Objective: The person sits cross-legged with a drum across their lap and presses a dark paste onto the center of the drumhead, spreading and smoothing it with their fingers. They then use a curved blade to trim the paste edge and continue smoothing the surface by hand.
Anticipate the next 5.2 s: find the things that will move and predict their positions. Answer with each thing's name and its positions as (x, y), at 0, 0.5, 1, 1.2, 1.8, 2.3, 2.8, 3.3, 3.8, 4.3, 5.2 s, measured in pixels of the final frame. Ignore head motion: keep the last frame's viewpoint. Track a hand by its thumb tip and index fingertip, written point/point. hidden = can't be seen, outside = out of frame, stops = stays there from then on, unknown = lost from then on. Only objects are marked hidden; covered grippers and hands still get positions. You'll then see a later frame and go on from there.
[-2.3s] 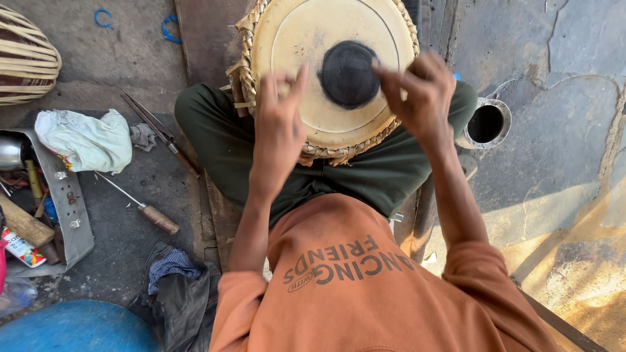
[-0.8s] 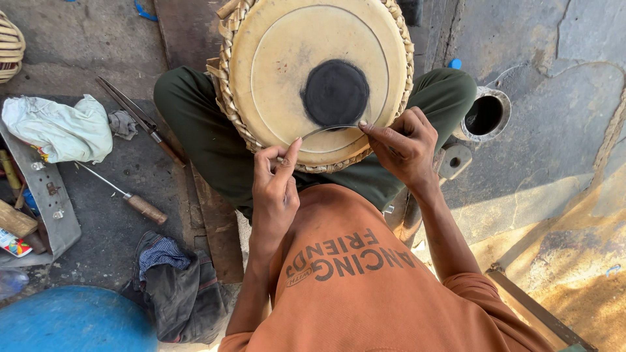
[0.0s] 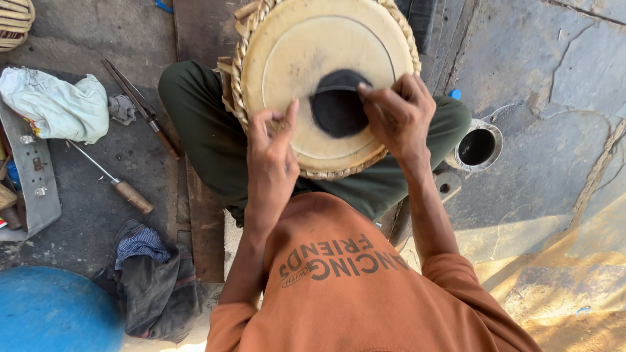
thin flexible metal blade: (331, 89) (337, 136) (369, 139) (366, 140) (386, 146) (388, 147) (395, 155) (380, 150) (253, 79) (258, 96) (262, 95)
dark folded cloth: (421, 22) (421, 22) (421, 22) (421, 22) (421, 22) (421, 22) (421, 22) (421, 22) (421, 22) outside outside
left hand: (282, 146)/(297, 100) (290, 189)/(307, 152) (325, 178)/(327, 166) (343, 172)/(342, 166) (367, 175)/(365, 170) (370, 179)/(367, 175) (374, 187)/(375, 180) (360, 179)/(358, 174) (272, 113)/(270, 108) (273, 118)/(269, 113) (276, 118)/(271, 113)
right hand: (368, 100)/(366, 91) (372, 137)/(370, 130) (398, 127)/(420, 115) (411, 135)/(411, 117) (383, 163)/(370, 153) (392, 158)/(375, 145) (422, 138)/(408, 122) (450, 114)/(443, 93) (432, 16)/(422, 21) outside outside

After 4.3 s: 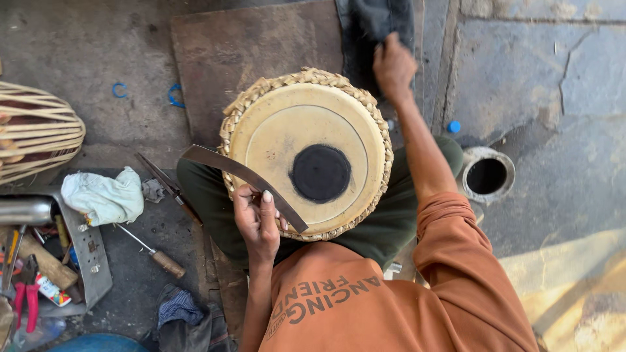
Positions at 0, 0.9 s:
dark folded cloth: (376, 25) (380, 52)
right hand: (386, 35)/(400, 31) (433, 23)/(413, 24)

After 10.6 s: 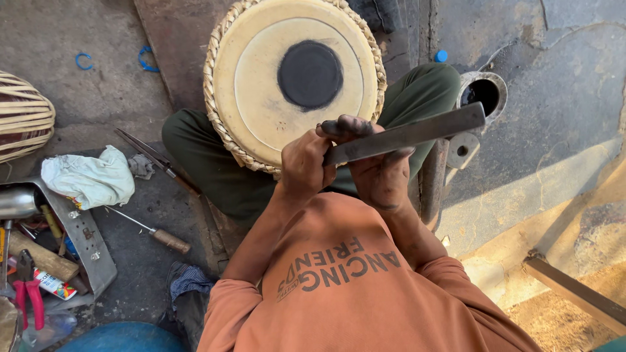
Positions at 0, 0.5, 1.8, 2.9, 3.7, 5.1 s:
thin flexible metal blade: (396, 139) (378, 120) (393, 136) (389, 129) (397, 133) (392, 131)
left hand: (334, 145)/(328, 135) (334, 143)/(332, 143) (338, 152)/(334, 146) stops
right hand: (406, 144)/(346, 116) (402, 126)/(358, 126) (399, 153)/(368, 133) (388, 142)/(360, 131) (388, 149)/(365, 135) (393, 147)/(369, 136)

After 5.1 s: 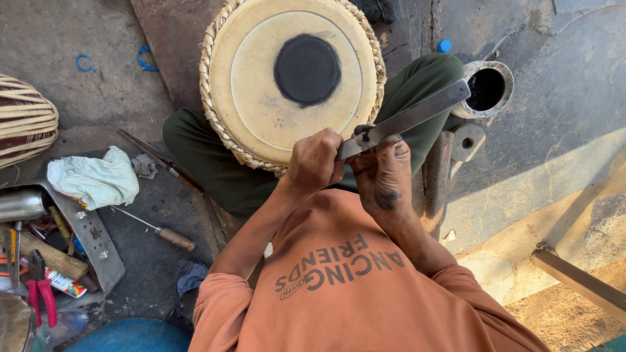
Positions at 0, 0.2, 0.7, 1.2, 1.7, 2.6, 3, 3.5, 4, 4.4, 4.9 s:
tabla drum with cream head and black spot: (293, 80) (293, 80) (293, 80) (293, 80) (293, 80) (293, 80) (293, 80) (293, 82) (290, 84) (275, 75) (262, 61)
thin flexible metal blade: (393, 125) (395, 127) (401, 125) (398, 117) (397, 120) (161, 110) (198, 72) hidden hidden hidden hidden
left hand: (337, 146)/(335, 145) (338, 145)/(336, 144) (342, 147)/(340, 142) (345, 143)/(340, 141) (348, 143)/(336, 138) (151, 121)/(177, 131) (188, 82)/(201, 101) (208, 66)/(223, 64) (215, 67)/(215, 51) (211, 2)/outside (325, 2)/outside
right hand: (394, 142)/(369, 131) (393, 144)/(369, 130) (396, 144)/(367, 129) (404, 134)/(372, 132) (399, 133)/(371, 125) (403, 113)/(387, 120) (457, 95)/(440, 103) (433, 97)/(417, 109) (376, 105)/(395, 81) (356, 89)/(372, 51) (352, 71)/(360, 35)

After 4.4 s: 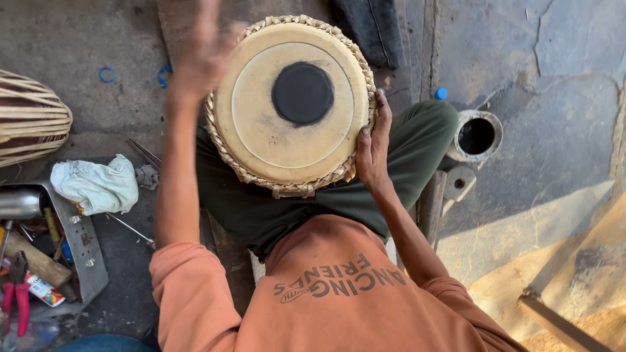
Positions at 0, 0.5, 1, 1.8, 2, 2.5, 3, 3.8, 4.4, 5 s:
tabla drum with cream head and black spot: (291, 105) (281, 91) (284, 93) (308, 108) (302, 112) stops
thin flexible metal blade: hidden hidden hidden hidden hidden (232, 62) (335, 93) (340, 95) (334, 114) (342, 100)
left hand: (240, 37)/outside (342, 48)/outside unknown
right hand: (362, 124)/(378, 92) (360, 107)/(369, 78) (360, 118)/(377, 90) (390, 128)/(399, 100) (387, 131)/(397, 104) (390, 123)/(404, 99) (387, 130)/(389, 117) (369, 143)/(369, 122) (352, 161)/(353, 136) (336, 163)/(345, 134)

